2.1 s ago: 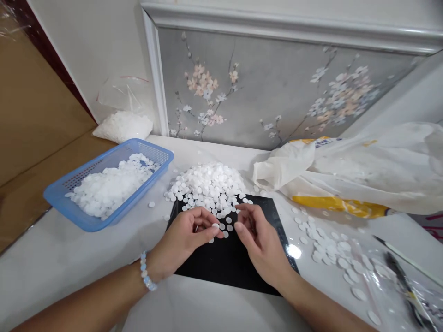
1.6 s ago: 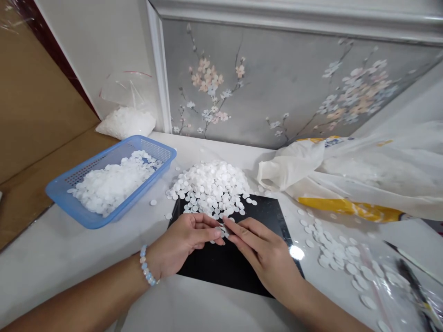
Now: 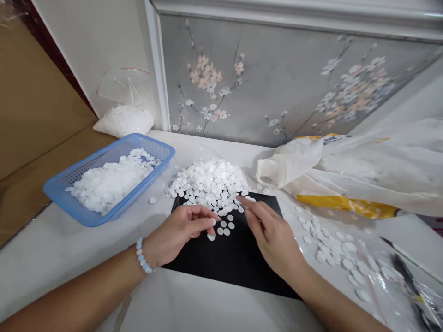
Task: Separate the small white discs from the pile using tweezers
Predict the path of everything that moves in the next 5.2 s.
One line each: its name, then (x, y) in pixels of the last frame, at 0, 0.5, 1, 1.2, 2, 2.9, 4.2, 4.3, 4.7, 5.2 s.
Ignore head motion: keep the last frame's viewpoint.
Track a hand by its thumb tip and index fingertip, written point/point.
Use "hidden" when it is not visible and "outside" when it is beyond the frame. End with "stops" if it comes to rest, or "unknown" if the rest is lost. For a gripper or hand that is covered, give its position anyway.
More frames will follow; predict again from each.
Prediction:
small dark metal tweezer-style snips: (245, 208) (256, 215) (252, 220) (238, 230) (238, 226) (235, 219) (243, 224) (240, 227) (243, 223) (239, 226)
left hand: (217, 219)/(219, 221) (218, 238)/(214, 234) (212, 213)/(209, 223) (209, 211)/(209, 214) (223, 232)/(221, 223) (204, 203)/(201, 210) (209, 224)/(213, 231) (208, 227)/(211, 234) (216, 232)/(217, 229) (209, 231)/(212, 240)
right hand: (245, 213)/(236, 202) (243, 210)/(242, 213) (239, 215)/(237, 219) (235, 225)/(221, 226) (222, 226)/(218, 226) (236, 220)/(219, 215) (238, 224)/(232, 226) (238, 227)/(232, 229) (233, 221)/(228, 222) (241, 227)/(235, 230)

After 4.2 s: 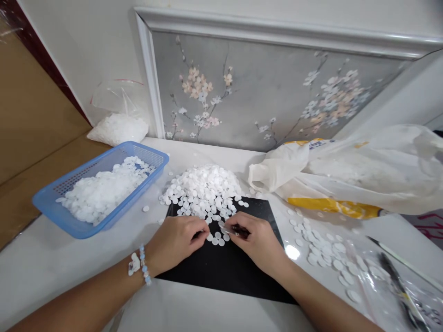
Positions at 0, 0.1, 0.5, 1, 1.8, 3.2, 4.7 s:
small dark metal tweezer-style snips: (237, 231) (234, 233) (237, 229) (233, 232) (241, 222) (239, 222) (231, 239)
left hand: (204, 232)/(208, 238) (203, 234)/(206, 242) (211, 240)/(212, 236) (204, 239)/(207, 248) (205, 231)/(209, 232) (207, 234)/(209, 237) (202, 223)/(204, 227)
right hand: (233, 231)/(227, 233) (233, 233)/(227, 236) (228, 227)/(223, 229) (236, 234)/(230, 237) (233, 221)/(231, 223) (239, 225)/(235, 226) (227, 241)/(229, 244)

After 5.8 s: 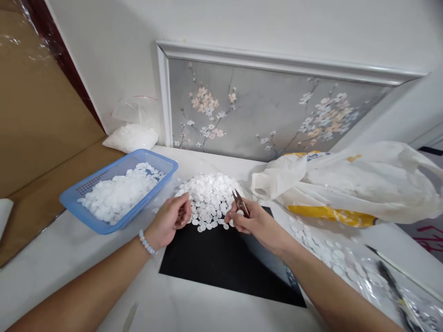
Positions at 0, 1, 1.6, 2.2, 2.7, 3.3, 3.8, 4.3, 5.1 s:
small dark metal tweezer-style snips: (241, 205) (239, 203) (236, 211) (235, 213) (238, 204) (229, 215) (207, 220) (235, 201) (237, 234)
left hand: (193, 199)/(186, 212) (205, 211)/(199, 216) (212, 226)/(213, 230) (211, 230)/(209, 228) (214, 213)/(208, 219) (220, 222)/(212, 227) (206, 216)/(203, 230) (185, 189)/(181, 205) (225, 246)/(224, 247)
right hand: (228, 216)/(231, 215) (229, 210)/(229, 211) (226, 216)/(232, 224) (228, 218)/(227, 219) (226, 210)/(228, 213) (216, 220)/(221, 226) (198, 218)/(201, 232) (219, 203)/(216, 209) (222, 240)/(222, 244)

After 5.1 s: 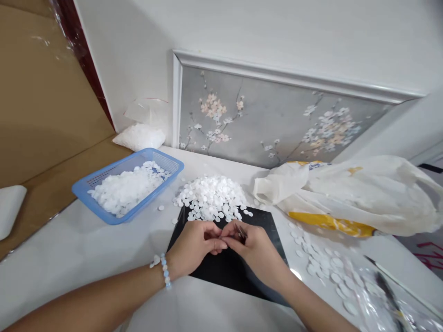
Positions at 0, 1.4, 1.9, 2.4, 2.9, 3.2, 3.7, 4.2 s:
small dark metal tweezer-style snips: (240, 232) (227, 229) (228, 228) (234, 237) (210, 225) (239, 235) (254, 227) (245, 239)
left hand: (227, 242)/(227, 244) (225, 226)/(221, 227) (225, 227)/(223, 228) (189, 187)/(187, 199) (182, 220)/(181, 221) (205, 231)/(206, 232) (207, 223)/(214, 230) (216, 232)/(216, 235)
right hand: (225, 236)/(225, 241) (232, 232)/(220, 220) (235, 229)/(223, 219) (236, 236)/(222, 235) (212, 228)/(205, 222) (234, 231)/(229, 227) (240, 224)/(242, 231) (237, 240)/(240, 243)

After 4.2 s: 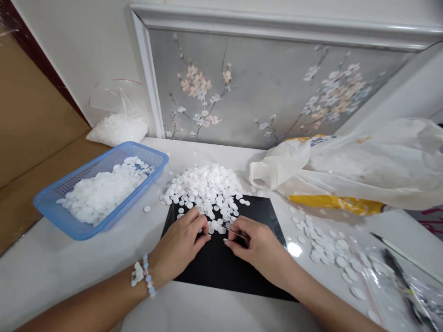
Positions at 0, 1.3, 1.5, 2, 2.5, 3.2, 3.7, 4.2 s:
small dark metal tweezer-style snips: (239, 236) (244, 214) (235, 232) (237, 226) (233, 230) (224, 236) (223, 238) (227, 234)
left hand: (207, 232)/(207, 236) (195, 216)/(193, 216) (192, 213)/(194, 217) (199, 225)/(197, 235) (222, 237)/(213, 241) (219, 239)/(217, 239) (222, 242)/(219, 243) (222, 243)/(222, 243)
right hand: (231, 238)/(234, 242) (230, 220)/(231, 223) (224, 235)/(229, 241) (221, 228)/(230, 241) (216, 231)/(225, 243) (227, 237)/(216, 227) (226, 239)/(220, 236) (228, 239)/(217, 226)

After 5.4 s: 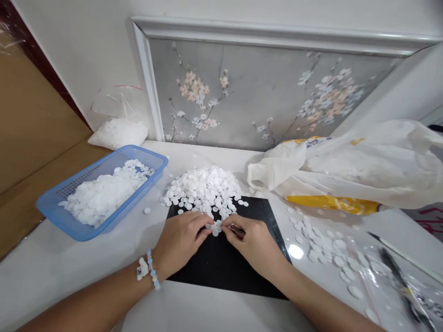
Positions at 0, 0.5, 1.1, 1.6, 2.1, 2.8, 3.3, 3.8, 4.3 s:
small dark metal tweezer-style snips: (235, 230) (230, 240) (242, 223) (241, 216) (239, 224) (231, 232) (239, 218) (220, 229) (237, 221)
left hand: (209, 227)/(215, 228) (206, 229)/(206, 241) (213, 232)/(205, 241) (200, 230)/(202, 222) (205, 222)/(212, 223) (209, 232)/(211, 237) (214, 227)/(207, 239) (195, 223)/(197, 226) (203, 231)/(204, 232)
right hand: (226, 230)/(222, 235) (224, 236)/(219, 238) (219, 230)/(232, 240) (227, 225)/(228, 221) (225, 222)/(224, 222) (222, 230)/(220, 237) (223, 222)/(230, 230) (211, 231)/(208, 230) (218, 226)/(219, 231)

